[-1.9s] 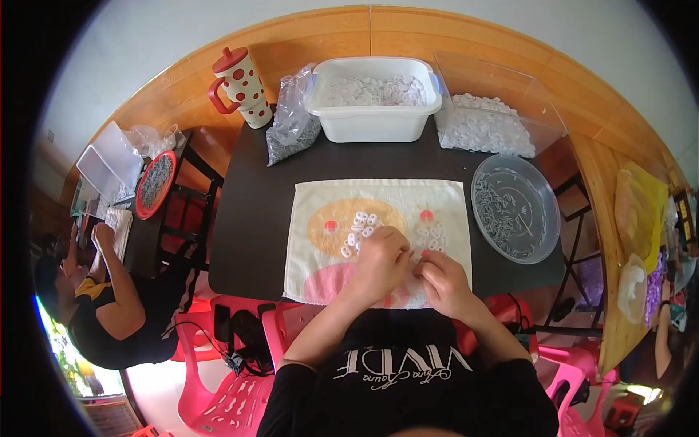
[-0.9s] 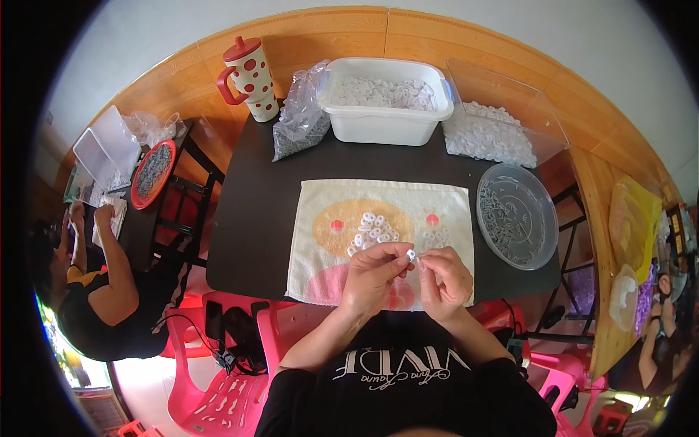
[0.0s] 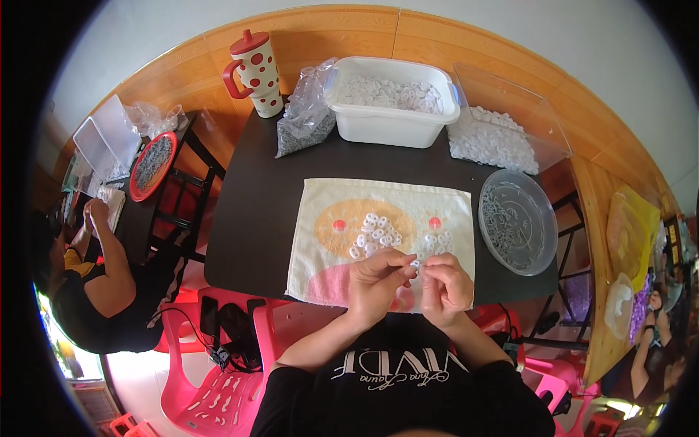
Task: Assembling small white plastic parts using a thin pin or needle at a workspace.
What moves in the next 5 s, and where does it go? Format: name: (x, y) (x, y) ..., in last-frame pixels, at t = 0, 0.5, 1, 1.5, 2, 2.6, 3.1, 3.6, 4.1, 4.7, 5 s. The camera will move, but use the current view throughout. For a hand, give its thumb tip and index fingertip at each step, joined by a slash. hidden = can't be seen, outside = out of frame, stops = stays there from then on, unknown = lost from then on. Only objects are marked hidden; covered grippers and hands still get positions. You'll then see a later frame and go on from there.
small white plastic insert: (415, 263) (415, 260) (415, 263) (416, 262) (388, 247) (392, 254) (401, 258) (402, 258) (403, 258) stops
left hand: (411, 271)/(415, 259) (409, 269)/(410, 255) (410, 272)/(412, 258) (411, 273)/(413, 259) (387, 260)/(386, 243) (388, 259)/(391, 252) (396, 263)/(400, 258) (397, 261)/(401, 257) (398, 262)/(403, 257) stops
right hand: (425, 268)/(426, 269) (428, 263)/(431, 257) (427, 264)/(428, 260) (425, 265)/(426, 263) (448, 261)/(444, 252) (422, 270)/(418, 263) (421, 268)/(422, 256) (418, 268)/(422, 261) (420, 267)/(421, 259) (425, 264)/(421, 266) (427, 262)/(423, 265)

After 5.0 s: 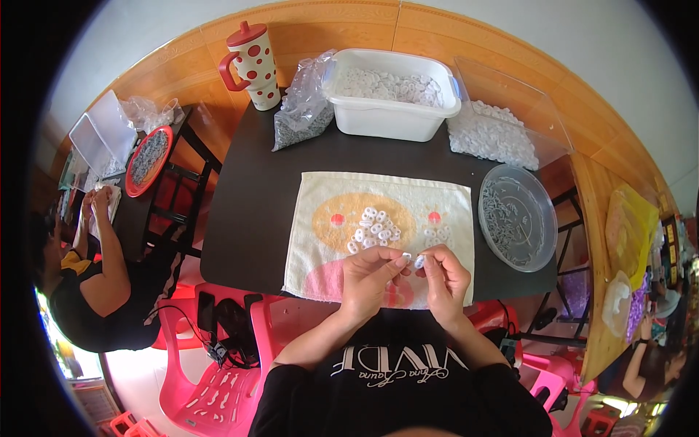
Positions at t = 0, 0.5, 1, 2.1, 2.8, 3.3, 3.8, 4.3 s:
small white plastic insert: (406, 257) (412, 260) (412, 258) (409, 263) (415, 270) stops
left hand: (399, 260)/(404, 257) (407, 266)/(410, 263) (405, 265)/(408, 260) (408, 271)/(407, 257) (405, 274)/(409, 254) stops
right hand: (426, 257)/(422, 261) (423, 257)/(421, 260) (424, 260)/(425, 252) (421, 263)/(414, 248) (424, 267)/(414, 258) (422, 270)/(416, 254) (424, 267)/(417, 253) (417, 275)/(415, 253)

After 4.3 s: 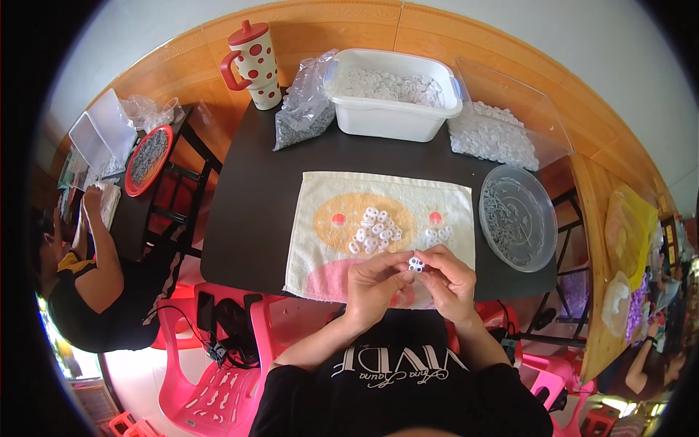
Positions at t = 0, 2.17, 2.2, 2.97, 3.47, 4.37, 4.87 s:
small white plastic insert: (415, 268) (418, 264) (418, 264) (417, 264) (394, 255) (407, 254) (410, 261)
left hand: (409, 277)/(410, 254) (414, 273)/(419, 254) (414, 273)/(418, 254) (410, 275)/(416, 259) (392, 258)/(395, 258) (401, 257)/(405, 251) (403, 265)/(404, 251)
right hand: (419, 275)/(417, 253) (427, 266)/(421, 252) (426, 265)/(421, 252) (427, 260)/(422, 260) (422, 266)/(422, 265) (431, 257)/(424, 245) (432, 258)/(424, 245)

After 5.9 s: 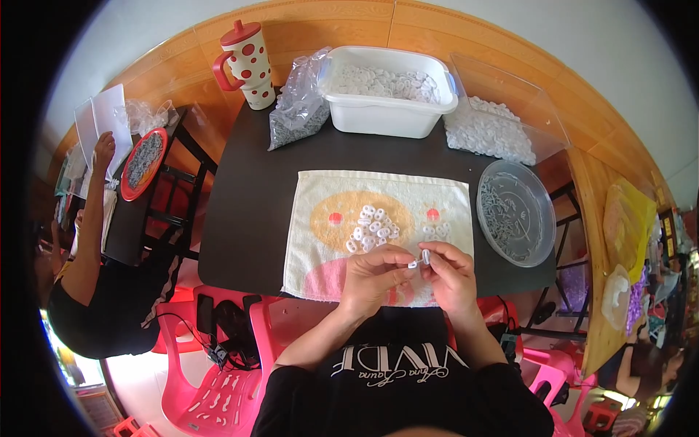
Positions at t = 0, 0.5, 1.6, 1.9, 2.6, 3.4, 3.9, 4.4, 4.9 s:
white oval plastic shell: (426, 257) (428, 255) (432, 251) (431, 254) (420, 257) (419, 255) (417, 254) (415, 259) (412, 258)
right hand: (432, 256)/(422, 245) (432, 257)/(427, 246) (434, 257)/(428, 242) (434, 254)/(427, 248) (422, 259)/(419, 249) (424, 256)/(421, 249) (424, 257)/(420, 251) (422, 258)/(418, 254) (416, 269)/(413, 252)

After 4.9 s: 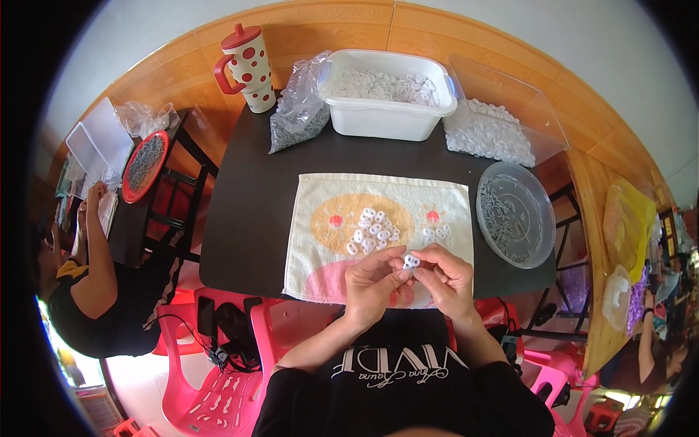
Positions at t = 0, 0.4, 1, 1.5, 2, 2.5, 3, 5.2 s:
small white plastic insert: (410, 264) (414, 267) (414, 270) (413, 272) (410, 276) (512, 142) hidden hidden
white oval plastic shell: (412, 260) (415, 262) (414, 264) (413, 269) (411, 274) (512, 140) hidden hidden
left hand: (405, 272)/(406, 254) (406, 275)/(409, 254) (404, 276)/(408, 255) (406, 279)/(411, 262) (402, 279)/(406, 270) (392, 273)/(395, 255) (380, 267)/(383, 254) (276, 321)/(287, 292)
right hand: (416, 271)/(413, 254) (418, 273)/(416, 251) (416, 275)/(418, 253) (415, 276)/(417, 259) (414, 280)/(418, 265) (515, 154)/(517, 139) (443, 255)/(437, 249) (437, 241)/(435, 233)

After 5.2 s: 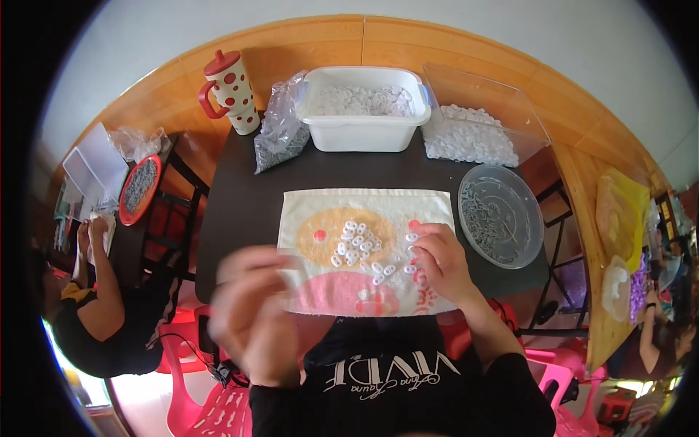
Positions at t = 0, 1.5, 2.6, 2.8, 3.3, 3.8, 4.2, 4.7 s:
tiny metal spring: hidden hidden hidden hidden (493, 205) (495, 207) (498, 208) (388, 273)
left hand: (253, 345)/(260, 317) (398, 275)/(405, 267) (377, 279)/(380, 277) (378, 281)/(379, 279) (380, 283)/(382, 277) (379, 283)/(383, 277) (377, 280)/(382, 270) (379, 280)/(384, 270)
right hand: (417, 251)/(414, 244) (412, 273)/(414, 275) (500, 212)/(493, 208) (496, 209)/(494, 206) (497, 211)/(499, 211) (497, 216)/(494, 209) (495, 216)/(495, 212) (395, 273)/(393, 271)

